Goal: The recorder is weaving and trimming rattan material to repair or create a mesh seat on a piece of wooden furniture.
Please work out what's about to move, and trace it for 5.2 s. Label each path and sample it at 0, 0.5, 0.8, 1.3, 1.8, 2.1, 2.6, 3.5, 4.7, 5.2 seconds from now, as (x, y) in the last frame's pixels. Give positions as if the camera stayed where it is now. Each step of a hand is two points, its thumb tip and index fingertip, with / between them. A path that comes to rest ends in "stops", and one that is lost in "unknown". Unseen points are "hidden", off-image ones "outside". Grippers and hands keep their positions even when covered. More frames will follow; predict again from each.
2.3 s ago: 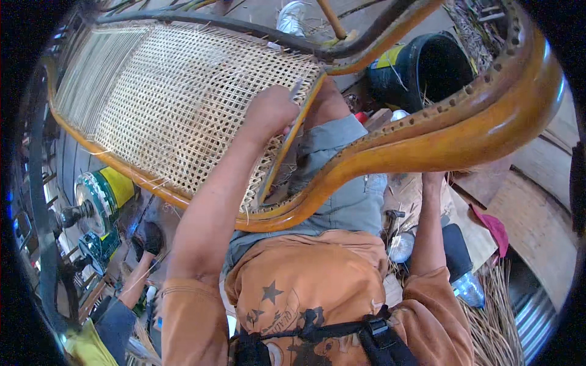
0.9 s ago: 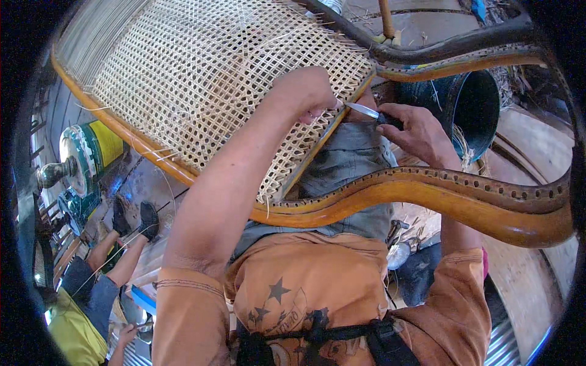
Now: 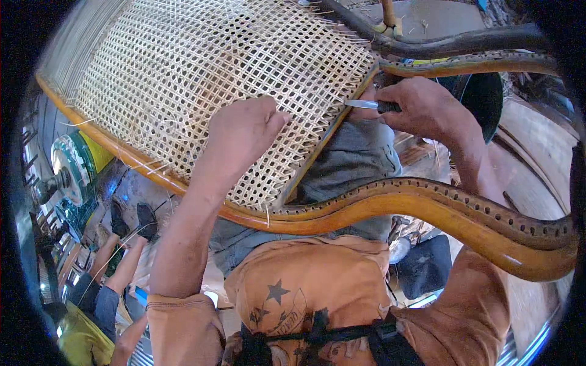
small knife with dark handle: (375, 106) (368, 105) (446, 120) (261, 226) (203, 210) (170, 122) (182, 233) (258, 100) (223, 86) (200, 99)
thin rattan strand: hidden hidden hidden hidden hidden (277, 40) (292, 3) (293, 95) (300, 97) (283, 107)
left hand: (287, 116)/(264, 121) (281, 117)/(263, 124) (248, 139)/(233, 124) (268, 227)/(296, 207) (188, 188)/(209, 194) (177, 128)/(166, 129) (187, 241)/(186, 242) (247, 105)/(238, 106) (277, 97)/(267, 91) (250, 112)/(251, 101)
right hand: (385, 118)/(371, 98) (379, 113)/(366, 100) (454, 144)/(452, 126) (289, 248)/(289, 224) (269, 112)/(265, 99) (277, 56)/(278, 60) (294, 26)/(289, 35) (311, 96)/(315, 93) (312, 96)/(314, 91) (296, 104)/(307, 102)

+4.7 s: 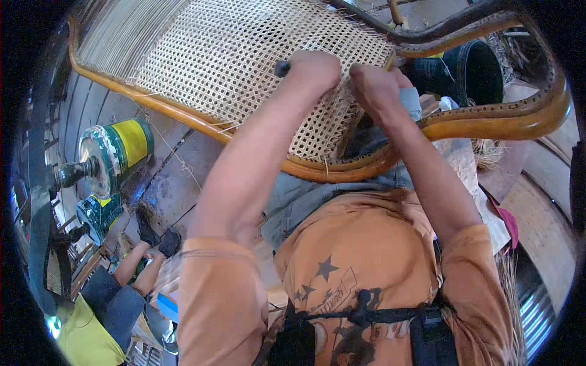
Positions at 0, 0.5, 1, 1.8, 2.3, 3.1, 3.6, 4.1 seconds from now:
small knife with dark handle: (285, 69) (269, 74) (276, 69) (290, 67) (278, 66) (321, 72) (306, 64) (282, 61)
thin rattan strand: (346, 80) (335, 86) (342, 82) hidden hidden (331, 76) (320, 79) hidden
left hand: (331, 78)/(320, 75) (313, 84)/(311, 79) (319, 82)/(319, 80) (329, 83)/(327, 80) (324, 78)/(317, 72) (314, 84)/(306, 84) (310, 77)/(288, 81) (322, 79)/(322, 75)
right hand: (357, 78)/(356, 76) (344, 85)/(350, 86) (348, 85)/(353, 84) (348, 89)/(350, 86) (346, 91)/(345, 78) (345, 81)/(346, 77) (325, 81)/(331, 77) (339, 88)/(345, 87)

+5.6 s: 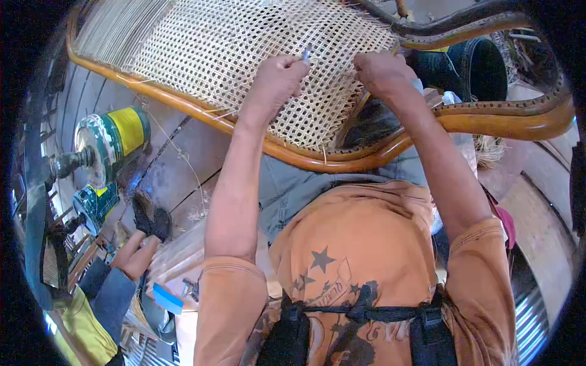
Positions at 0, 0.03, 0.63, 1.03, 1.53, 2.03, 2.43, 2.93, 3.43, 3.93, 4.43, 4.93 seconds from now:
small knife with dark handle: (304, 59) (306, 59) (298, 82) (248, 85) (221, 102) (212, 98) (201, 139) (245, 178) hidden hidden hidden hidden
thin rattan strand: (330, 63) (332, 63) (343, 69) (298, 78) (296, 80) (281, 86) (219, 117) hidden hidden hidden hidden hidden
thin rattan strand: hidden hidden hidden hidden hidden hidden hidden hidden (478, 138) (472, 136) (436, 163) (423, 145)
left hand: (309, 63)/(307, 76) (314, 62)/(313, 75) (322, 65)/(316, 79) (258, 95)/(242, 101) (234, 106)/(224, 116) (227, 101)/(220, 111) (196, 95)/(197, 102) (228, 138)/(234, 151) (317, 164)/(309, 174) (396, 182)/(382, 175) (421, 183)/(406, 176) (315, 201)/(305, 197)
right hand: (357, 74)/(362, 68) (358, 73)/(364, 68) (368, 72)/(375, 72) (346, 69)/(347, 65) (362, 49)/(364, 46) (352, 76)/(354, 75) (390, 186)/(389, 184) (399, 166)/(390, 165) (477, 144)/(476, 144) (468, 142)/(466, 144) (457, 144)/(453, 146) (492, 117)/(491, 120)

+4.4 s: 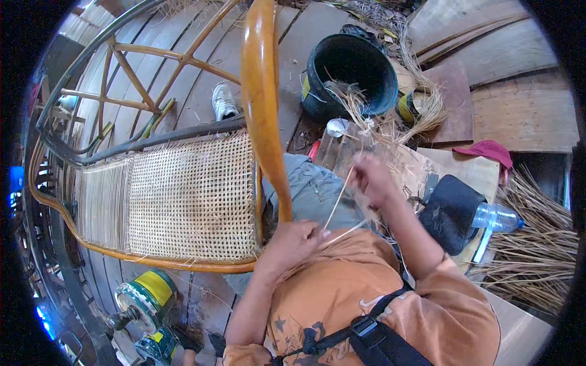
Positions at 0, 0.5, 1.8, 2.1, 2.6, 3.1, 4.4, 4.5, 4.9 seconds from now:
thin rattan strand: (339, 199) (306, 203) (321, 231) (331, 202) (326, 200) (327, 193) (340, 207) (340, 202) (332, 197)
round metal lid: (402, 226) (402, 226) (402, 226) (402, 226) (407, 233) (361, 186) (343, 207) (345, 200) (438, 126)
left hand: (324, 231)/(315, 233) (243, 294)/(244, 293) (306, 247)/(301, 247) (300, 244)/(299, 243) (302, 235)/(302, 237) (313, 222)/(313, 220) (333, 220)/(327, 220) (329, 219)/(323, 222) (198, 278)/(199, 280)
right hand: (355, 161)/(353, 165) (376, 95)/(377, 99) (337, 213)/(335, 215) (396, 196)/(395, 187) (409, 217)/(410, 209) (372, 173)/(370, 163) (348, 197)/(346, 190) (352, 190)/(347, 183) (447, 121)/(446, 126)

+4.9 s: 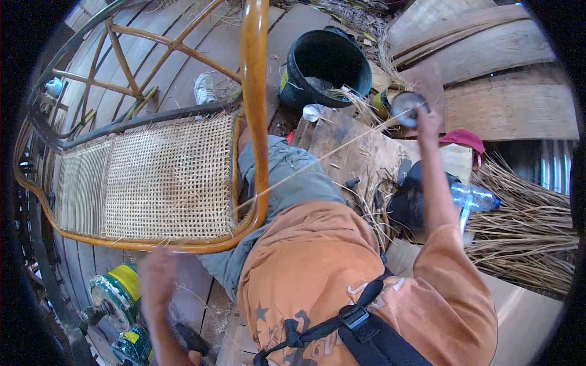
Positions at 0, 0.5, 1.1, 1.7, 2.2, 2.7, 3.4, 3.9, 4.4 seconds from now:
small knife with dark handle: hidden (94, 209) hidden hidden (211, 135) (186, 142) (185, 134) (194, 115) (190, 117)
thin rattan strand: (307, 167) (307, 174) (307, 182) (276, 137) (257, 111) (228, 117) hidden hidden hidden
round metal lid: (408, 109) (377, 166) (377, 169) stops
left hand: (171, 256)/(171, 259) (71, 179)/(68, 171) (286, 192)/(281, 191) (216, 195)/(219, 203) (205, 137)/(203, 143) (209, 124)/(210, 127) (209, 118)/(211, 121) (218, 111)/(217, 113) (216, 115)/(218, 116)
right hand: (417, 106)/(417, 111) (388, 152)/(391, 154) (325, 187)/(321, 182) (446, 107)/(445, 95) (264, 111)/(266, 110) (233, 113)/(238, 112) (238, 115)/(240, 113) (237, 113)/(242, 115) (239, 118)/(243, 119)

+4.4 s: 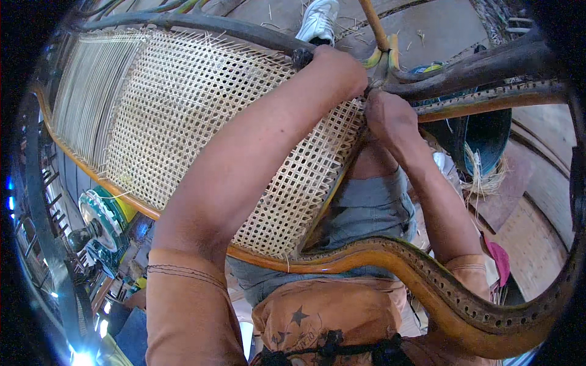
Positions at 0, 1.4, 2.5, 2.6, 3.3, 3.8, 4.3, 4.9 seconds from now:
small knife with dark handle: (303, 58) (316, 55) (285, 74) (343, 82) (434, 307) (411, 300) (401, 296) (409, 278)
thin rattan strand: hidden hidden hidden hidden (441, 316) (427, 305) (432, 293) (430, 278)
dark metal scissors: hidden hidden hidden hidden hidden hidden (394, 260) (429, 301)
left hand: (349, 87)/(345, 83) (356, 89)/(352, 85) (336, 91)/(334, 87) (330, 91)/(321, 83) (441, 317)/(445, 306) (419, 307)/(422, 298) (413, 302)/(415, 295) (414, 288)/(410, 279)
right hand: (372, 108)/(375, 111) (365, 105)/(365, 102) (366, 96)/(368, 97) (374, 103)/(375, 100) (459, 319)/(461, 312) (420, 269)/(420, 266) (392, 267)/(395, 264) (421, 312)/(421, 286)

